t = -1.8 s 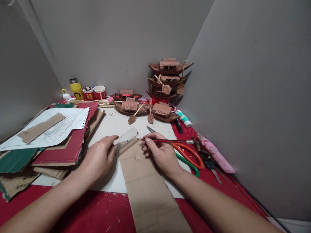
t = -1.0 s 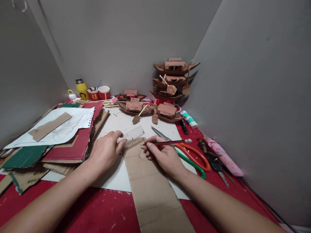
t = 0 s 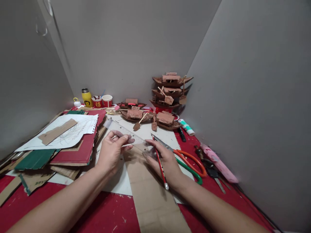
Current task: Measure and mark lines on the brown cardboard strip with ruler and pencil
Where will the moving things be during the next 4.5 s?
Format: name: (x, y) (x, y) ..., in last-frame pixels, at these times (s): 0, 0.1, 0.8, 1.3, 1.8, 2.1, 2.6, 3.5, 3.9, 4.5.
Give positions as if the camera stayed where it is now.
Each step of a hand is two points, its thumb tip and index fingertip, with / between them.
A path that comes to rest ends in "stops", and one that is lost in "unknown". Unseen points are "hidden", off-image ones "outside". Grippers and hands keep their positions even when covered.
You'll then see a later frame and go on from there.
clear plastic ruler: (129, 137) (130, 140) (140, 137) (150, 149) (125, 129) (120, 131) (122, 135) (128, 133) (123, 144) (121, 145)
red pencil: (161, 166) (165, 161) (182, 143) (185, 146) (152, 159) (153, 163) (157, 150) (165, 145) (162, 149) (161, 146)
left hand: (131, 135)/(122, 136) (129, 138)/(122, 138) (123, 140)/(123, 141) (144, 157)/(142, 162) (129, 135)/(123, 135) (126, 136)/(121, 135) (124, 138)/(124, 138) (126, 137)/(127, 140) (133, 144)/(134, 142) (132, 143)/(136, 138)
right hand: (146, 155)/(145, 141) (150, 153)/(147, 141) (162, 135)/(162, 136) (160, 138)/(159, 137) (141, 154)/(138, 141) (143, 156)/(141, 146) (142, 145)/(140, 141) (146, 139)/(146, 142) (144, 141)/(143, 146) (150, 138)/(146, 140)

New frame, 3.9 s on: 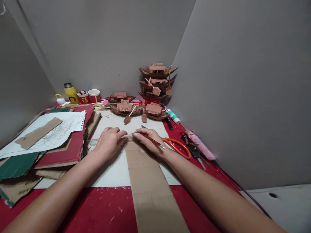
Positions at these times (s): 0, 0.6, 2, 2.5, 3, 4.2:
red pencil: (152, 140) (151, 137) (157, 135) (154, 133) (158, 141) (155, 149)
left hand: (124, 138)/(126, 136) (123, 137)/(127, 132) (125, 133)/(127, 127) (122, 133)/(124, 127) (120, 134)/(122, 127) (121, 133)/(127, 131)
right hand: (135, 134)/(134, 139) (140, 130)/(136, 133) (146, 128)/(146, 130) (147, 127)/(146, 126) (160, 137)/(156, 130) (149, 144)/(144, 133)

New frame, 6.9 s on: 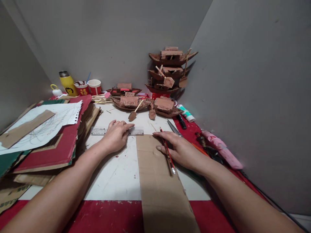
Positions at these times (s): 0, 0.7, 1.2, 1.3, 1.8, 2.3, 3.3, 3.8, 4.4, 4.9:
red pencil: (168, 152) (167, 152) (167, 152) (167, 152) (167, 152) (166, 151) (177, 134) (170, 137) (168, 137) (167, 137)
right hand: (158, 145)/(151, 135) (158, 145)/(152, 135) (158, 145)/(151, 136) (158, 145)/(151, 135) (158, 145)/(151, 135) (158, 145)/(151, 135) (161, 124)/(151, 131) (151, 133)/(152, 137) stops

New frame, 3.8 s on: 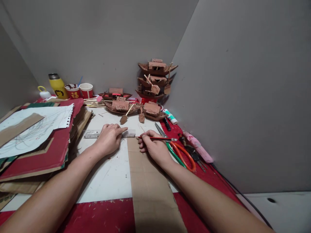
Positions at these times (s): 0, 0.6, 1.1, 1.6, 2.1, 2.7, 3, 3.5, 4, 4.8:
clear plastic ruler: (109, 134) (110, 134) (109, 134) (110, 134) (109, 134) (109, 134) (109, 134) (109, 133) (106, 143) (130, 160)
red pencil: (157, 138) (155, 138) (155, 139) (155, 139) (155, 139) (155, 139) (155, 138) (191, 142) (180, 145) (181, 142)
left hand: (120, 134)/(127, 130) (120, 134)/(128, 130) (120, 134)/(128, 130) (120, 135)/(128, 131) (119, 135)/(128, 131) (120, 135)/(128, 130) (119, 135)/(128, 130) (120, 136)/(127, 129) (132, 133)/(134, 127) (140, 143)/(136, 144)
right hand: (141, 135)/(142, 138) (140, 135)/(140, 138) (140, 135)/(140, 139) (140, 135)/(139, 139) (139, 137)/(139, 140) (140, 137)/(139, 140) (139, 137)/(139, 140) (170, 128)/(164, 126) (162, 134)/(158, 129) (162, 132)/(157, 134)

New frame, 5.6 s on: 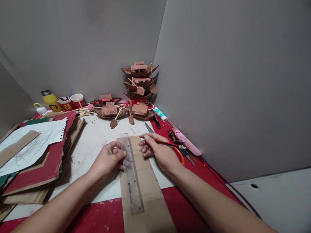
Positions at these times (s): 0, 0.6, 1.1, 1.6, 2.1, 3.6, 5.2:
clear plastic ruler: (131, 172) (128, 170) (127, 169) (129, 170) (129, 170) (134, 189) hidden
red pencil: (163, 142) (158, 148) (153, 151) (150, 150) (147, 152) (155, 148) hidden
wide brown cardboard strip: (141, 184) (141, 184) (141, 184) (141, 184) (141, 184) (137, 185) (102, 179)
left hand: (131, 152)/(125, 149) (126, 153)/(119, 135) (120, 156)/(125, 150) (125, 163)/(126, 148) (124, 162)/(129, 149) (110, 144)/(101, 133) (80, 179)/(101, 149)
right hand: (142, 135)/(141, 139) (141, 139)/(138, 140) (139, 141)/(137, 140) (139, 141)/(136, 140) (138, 143)/(135, 142) (131, 148)/(129, 145) (130, 153)/(123, 148)

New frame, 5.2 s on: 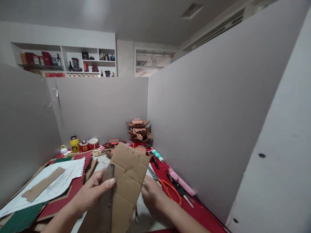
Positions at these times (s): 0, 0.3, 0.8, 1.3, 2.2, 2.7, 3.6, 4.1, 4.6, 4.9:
clear plastic ruler: (107, 199) (107, 202) (112, 201) (105, 222) stops
wide brown cardboard strip: (118, 197) (119, 200) (127, 194) (142, 156) (96, 169) (78, 168) (70, 174) (57, 179) (56, 187) (59, 186)
scissors with orange and green handles: (164, 184) (164, 184) (164, 184) (164, 184) (164, 184) (160, 186) (152, 195) (139, 208) (135, 208) (132, 208)
left hand: (116, 178)/(121, 170) (117, 175)/(121, 168) (111, 160)/(115, 159) (113, 175)/(109, 170) (127, 183)/(128, 182) (111, 180)/(112, 171) (105, 183)/(111, 179) (102, 180)/(108, 177) (105, 182)/(111, 182) (105, 182)/(111, 177)
right hand: (136, 180)/(131, 178) (145, 176)/(134, 183) (146, 173)/(145, 182) (153, 166)/(149, 171) (136, 188)/(132, 195) (167, 197)/(164, 194) (147, 209)/(144, 207) (135, 218)/(131, 215) unknown

